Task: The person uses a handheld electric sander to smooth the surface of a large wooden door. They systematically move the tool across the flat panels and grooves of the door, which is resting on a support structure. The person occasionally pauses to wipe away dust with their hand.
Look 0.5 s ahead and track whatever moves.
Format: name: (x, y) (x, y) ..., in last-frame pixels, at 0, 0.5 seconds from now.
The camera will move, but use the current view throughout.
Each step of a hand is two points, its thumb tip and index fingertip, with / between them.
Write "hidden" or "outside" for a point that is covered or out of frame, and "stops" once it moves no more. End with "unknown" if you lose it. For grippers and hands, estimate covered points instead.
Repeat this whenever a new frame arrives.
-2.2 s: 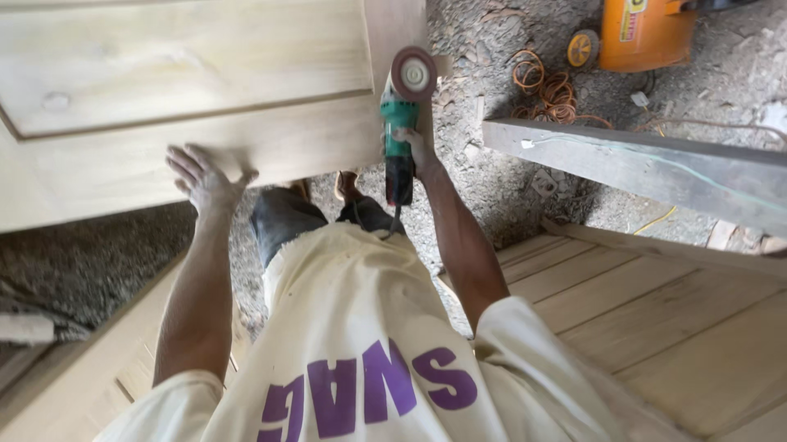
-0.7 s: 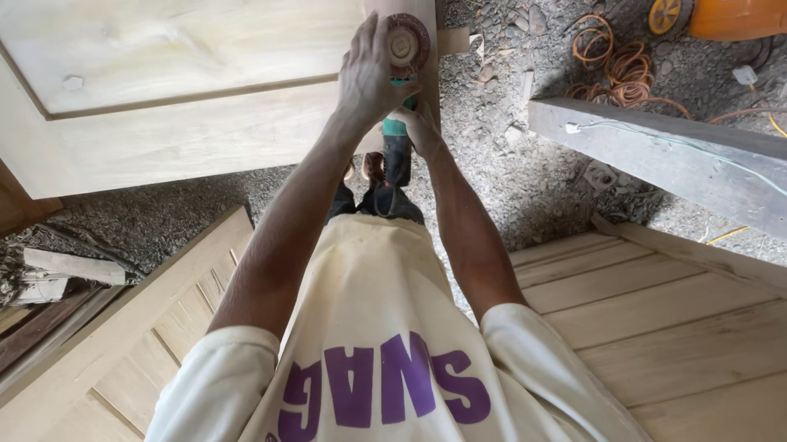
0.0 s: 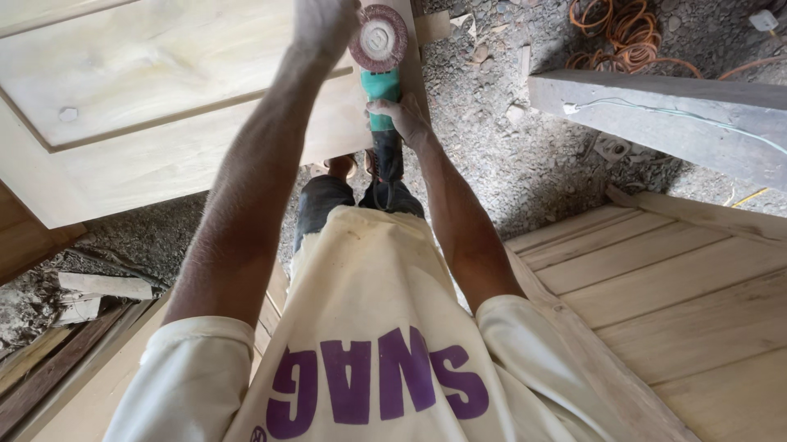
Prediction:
left hand: (386, 38)/outside (413, 54)/(406, 9)

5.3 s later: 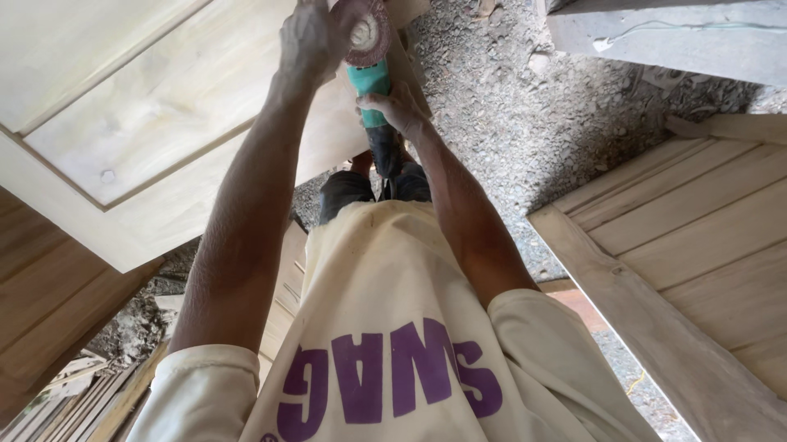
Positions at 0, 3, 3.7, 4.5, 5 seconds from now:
green handheld electric sander: (369, 79) (368, 78) (425, 186) (333, 262) (326, 225)
left hand: (372, 20)/outside (324, 45)/(289, 13) (395, 252)/(396, 226) (314, 332)/(318, 322) (325, 289)/(333, 278)
right hand: (362, 98)/(361, 91) (359, 96)/(359, 88) (460, 197)/(413, 177) (373, 243)/(351, 239) (329, 231)/(326, 215)

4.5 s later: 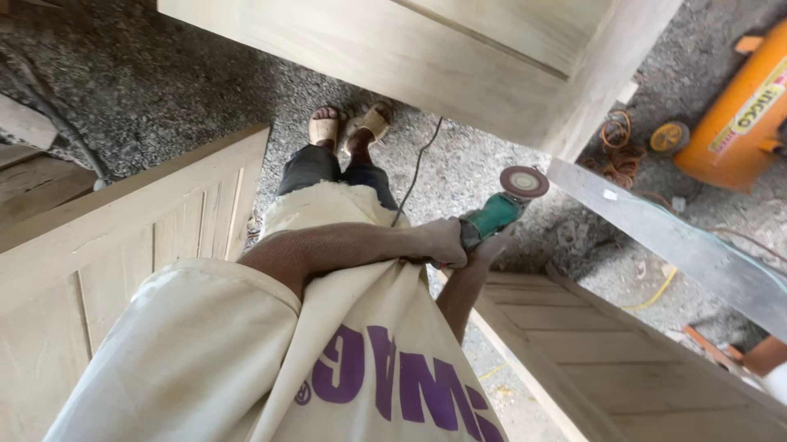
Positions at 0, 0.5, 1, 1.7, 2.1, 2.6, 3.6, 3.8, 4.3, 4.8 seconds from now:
green handheld electric sander: (494, 215) (514, 183) (451, 91) (290, 26) (378, 56) outside (332, 6) (381, 30) (467, 76) (521, 104)
left hand: (457, 263)/(448, 256) (471, 232)/(467, 227) (425, 104)/(432, 106) (296, 27)/(301, 37) (380, 67)/(359, 69) outside/(270, 4) outside/(331, 26) (378, 21)/(374, 54) (478, 72)/(453, 96) (540, 100)/(513, 117)
right hand: (519, 222)/(488, 205) (506, 188)/(500, 174) (424, 102)/(468, 93) (292, 45)/(319, 28) (357, 65)/(381, 64) (251, 20)/(289, 1) (308, 29)/(357, 21) (358, 51)/(400, 43) (443, 91)/(481, 85) (501, 116)/(529, 114)

